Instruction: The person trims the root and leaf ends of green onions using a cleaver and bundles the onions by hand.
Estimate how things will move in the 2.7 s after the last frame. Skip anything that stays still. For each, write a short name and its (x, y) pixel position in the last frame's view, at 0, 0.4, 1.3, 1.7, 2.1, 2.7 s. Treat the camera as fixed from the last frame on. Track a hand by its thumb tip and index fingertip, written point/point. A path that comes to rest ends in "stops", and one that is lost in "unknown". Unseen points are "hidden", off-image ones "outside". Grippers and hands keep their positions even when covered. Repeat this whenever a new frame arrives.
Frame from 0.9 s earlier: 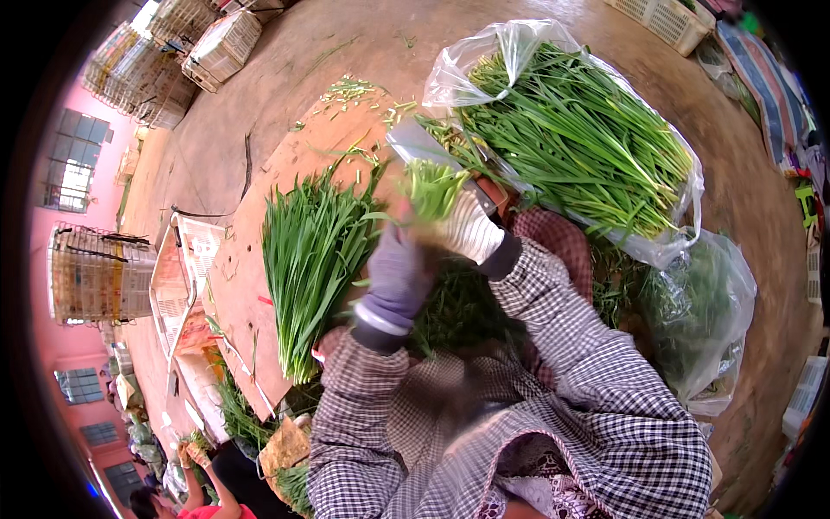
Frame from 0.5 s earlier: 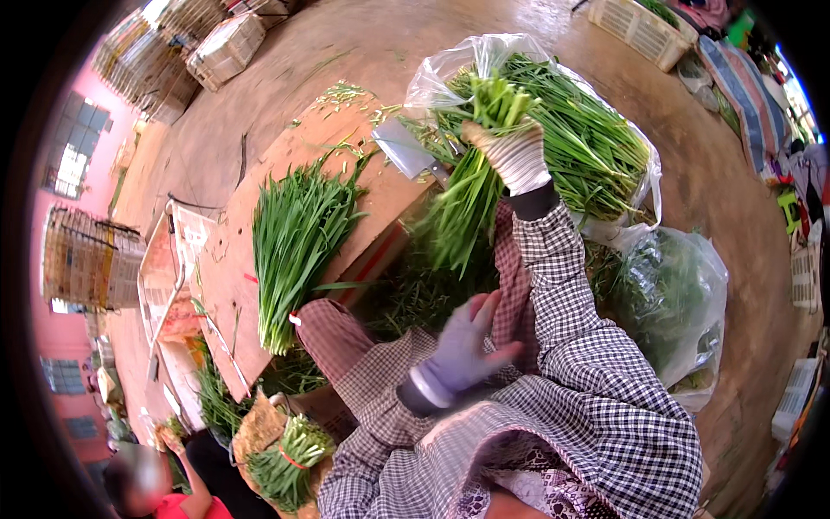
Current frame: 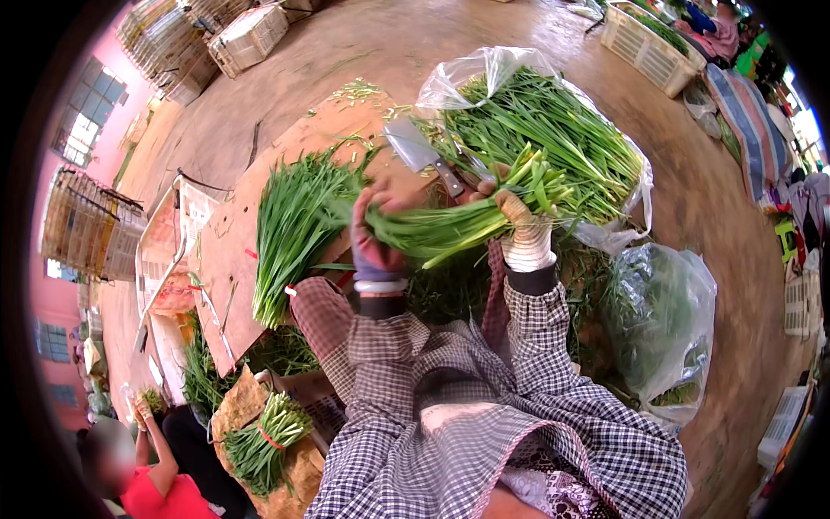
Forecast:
loose bunch of green onions: (447, 226) (374, 283) (341, 330) (333, 341) (332, 345) (336, 348)
left hand: (361, 197)/(381, 181) (289, 273)/(298, 257) (283, 353)/(294, 338) (279, 363)/(292, 348) (277, 352)/(291, 342) (279, 348)/(293, 340)
right hand: (502, 195)/(504, 166) (449, 227)/(448, 225) (405, 306)/(405, 302) (464, 272)/(470, 268) (356, 287)/(356, 268) (390, 267)/(392, 249)

